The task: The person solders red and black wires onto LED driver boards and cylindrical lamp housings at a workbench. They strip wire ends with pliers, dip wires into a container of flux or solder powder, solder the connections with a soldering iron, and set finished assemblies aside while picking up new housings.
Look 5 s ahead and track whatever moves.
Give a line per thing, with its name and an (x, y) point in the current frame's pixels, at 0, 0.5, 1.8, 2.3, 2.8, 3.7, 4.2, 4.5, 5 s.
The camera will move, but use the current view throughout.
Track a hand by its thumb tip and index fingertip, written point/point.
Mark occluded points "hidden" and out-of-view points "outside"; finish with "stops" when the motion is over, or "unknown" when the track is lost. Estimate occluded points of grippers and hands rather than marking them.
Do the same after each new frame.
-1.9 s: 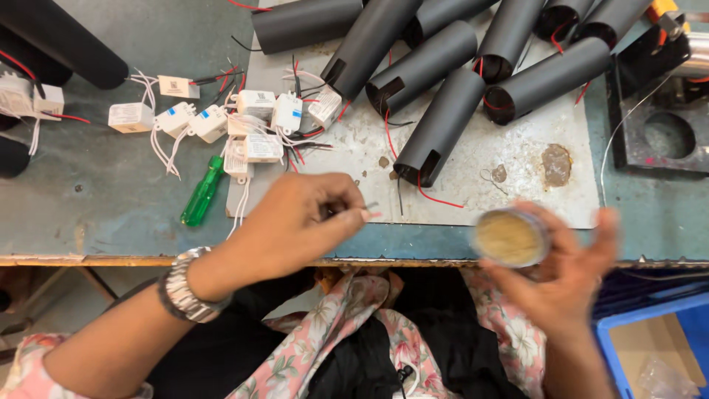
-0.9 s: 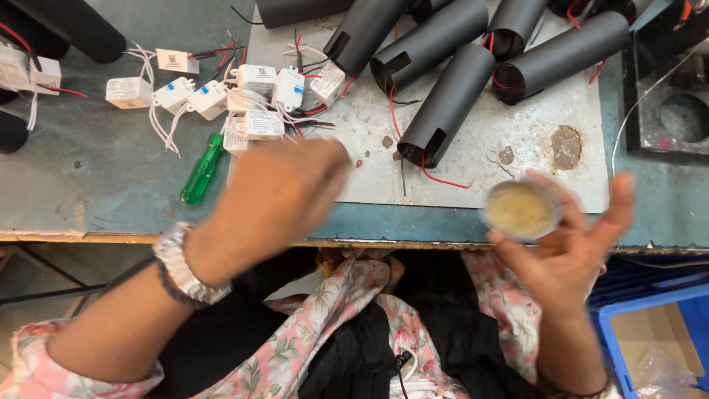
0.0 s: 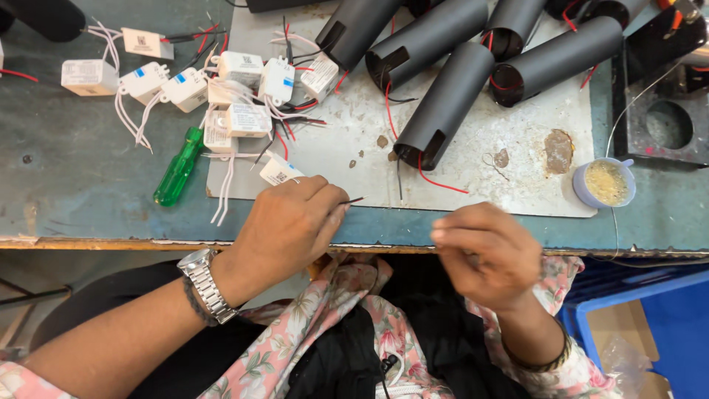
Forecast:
white LED driver with wires: (280, 172) (287, 177) (296, 169) (286, 171) (284, 170) (279, 161) (278, 160) (279, 161) (271, 158)
left hand: (342, 212)/(339, 204) (337, 219)/(348, 204) (349, 212)/(349, 201) (352, 211)/(344, 207) (357, 222)/(343, 214) (350, 211)/(341, 205) (348, 211)/(340, 207) (349, 211)/(339, 207) (343, 206)/(338, 200)
right hand: (443, 220)/(447, 218) (417, 187)/(396, 173) (389, 176)/(383, 157) (386, 177)/(379, 153) (386, 175)/(380, 148) (547, 218)/(541, 217) (562, 215)/(551, 213) (594, 216)/(584, 216) outside

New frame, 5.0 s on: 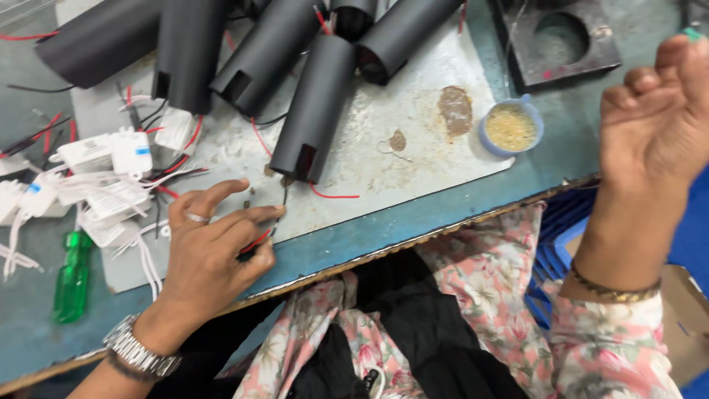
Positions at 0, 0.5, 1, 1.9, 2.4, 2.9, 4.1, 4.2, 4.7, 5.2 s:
white LED driver with wires: (165, 231) (171, 231) (175, 231) (184, 227) (185, 226) (191, 223) (205, 213) stops
blue soldering iron: hidden outside (618, 158) (579, 106) (580, 103) (605, 107) (431, 191) (427, 192) (415, 203) (425, 193)
left hand: (268, 243)/(258, 241) (270, 241)/(270, 230) (276, 243)/(265, 242) (283, 240)/(273, 239) (281, 239)/(280, 229) (289, 242)/(287, 224) (291, 235)/(292, 214) stops
right hand: (692, 69)/(686, 71) outside (636, 141)/(624, 148) (580, 88)/(577, 99) (591, 77)/(580, 94) (631, 80)/(601, 102) (419, 183)/(427, 177) (414, 185)/(423, 178) (397, 198)/(404, 184) (415, 186)/(424, 173)

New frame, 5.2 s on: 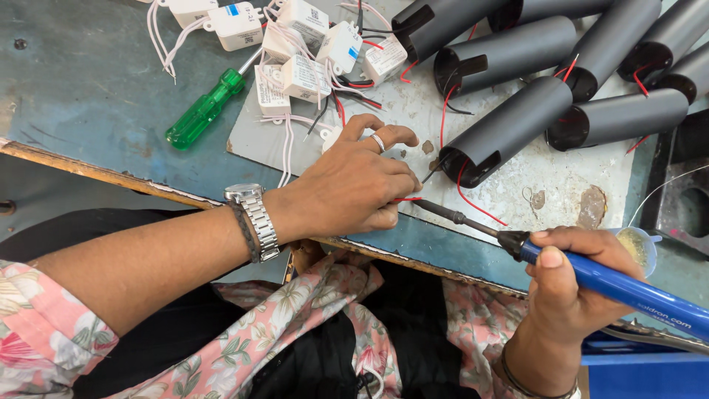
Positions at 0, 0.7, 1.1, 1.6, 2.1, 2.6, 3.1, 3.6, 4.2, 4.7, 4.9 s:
white LED driver with wires: (331, 136) (323, 138) (331, 147) (325, 144) (318, 142) (324, 145) (333, 161) (330, 162) stops
blue soldering iron: (551, 258) (662, 259) (565, 234) (501, 216) (478, 198) (468, 185) (473, 183) (475, 185) (646, 296) (629, 291) (622, 282)
left hand: (390, 211)/(403, 193) (387, 207)/(390, 196) (379, 219)/(387, 202) (382, 212)/(383, 204) (379, 220)/(377, 218) (391, 217)/(386, 207) (388, 237)/(392, 224) (390, 237)/(399, 219) stops
right hand: (554, 248)/(554, 241) (650, 299)/(672, 272) (501, 242)/(556, 236) (452, 226)/(485, 219) (433, 215)/(466, 198) (429, 213)/(456, 188) (431, 210)/(464, 183) (438, 207)/(472, 193) (679, 329)/(661, 297) (629, 273)/(616, 273) (616, 264)/(607, 265)

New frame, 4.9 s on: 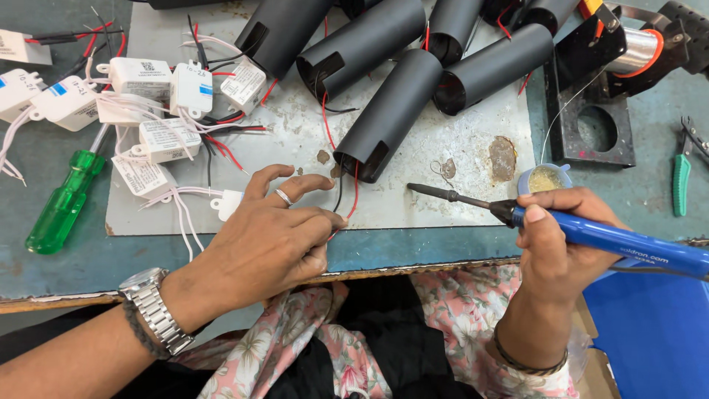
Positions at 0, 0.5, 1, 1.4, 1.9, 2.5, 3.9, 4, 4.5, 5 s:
white LED driver with wires: (229, 205) (231, 203) (228, 205) (229, 204) (235, 201) (244, 198) stops
blue soldering iron: (548, 221) (578, 209) (616, 212) (607, 207) (589, 219) (513, 265) (500, 266) (498, 266) (493, 266) (502, 268)
left hand: (322, 250)/(329, 232) (324, 250)/(323, 237) (322, 251)/(326, 236) (324, 252)/(317, 243) (329, 247)/(327, 232) stops
right hand: (537, 206)/(533, 208) (577, 195)/(568, 201) (616, 201)/(603, 208) (610, 191)/(600, 198) (610, 213)/(596, 213) (512, 257)/(513, 251) (495, 259)/(496, 248) (493, 259)/(492, 248) (483, 261)/(487, 247) (497, 260)/(516, 244)

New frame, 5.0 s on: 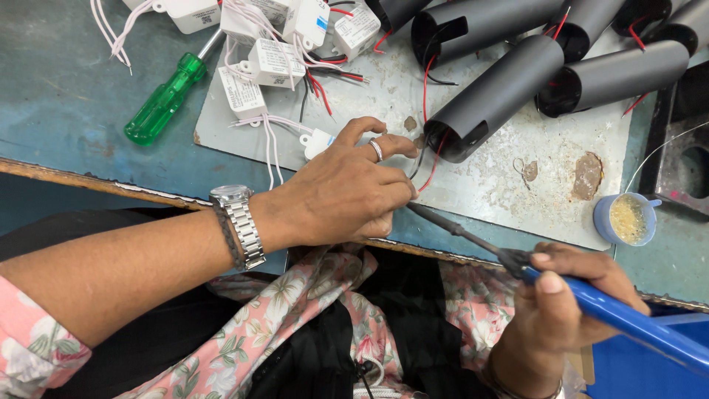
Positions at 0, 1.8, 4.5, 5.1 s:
black cylindrical lamp housing: (495, 98) (517, 91) hidden hidden
blue soldering iron: (557, 284) hidden (608, 228) (593, 238)
black cylindrical lamp housing: (397, 9) (397, 9) (397, 9) (461, 91)
left hand: (383, 213)/(389, 199) (432, 175)/(452, 141) unknown

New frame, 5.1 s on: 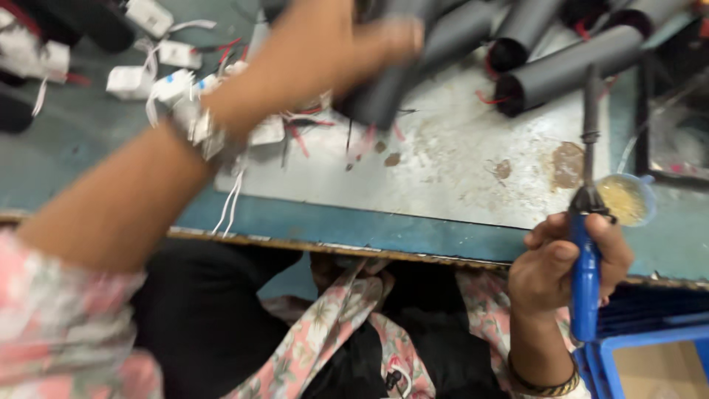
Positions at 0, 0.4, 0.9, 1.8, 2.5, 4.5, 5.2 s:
black cylindrical lamp housing: (429, 92) (458, 132) (459, 115) stops
white LED driver with printed label: (230, 149) (230, 149) hidden hidden hidden (296, 127) (298, 129)
right hand: (567, 252)/(599, 223) (560, 254)/(592, 227) (571, 260)/(598, 232) (565, 240)/(596, 226) (560, 245)/(588, 221) outside (413, 244)/(417, 241)

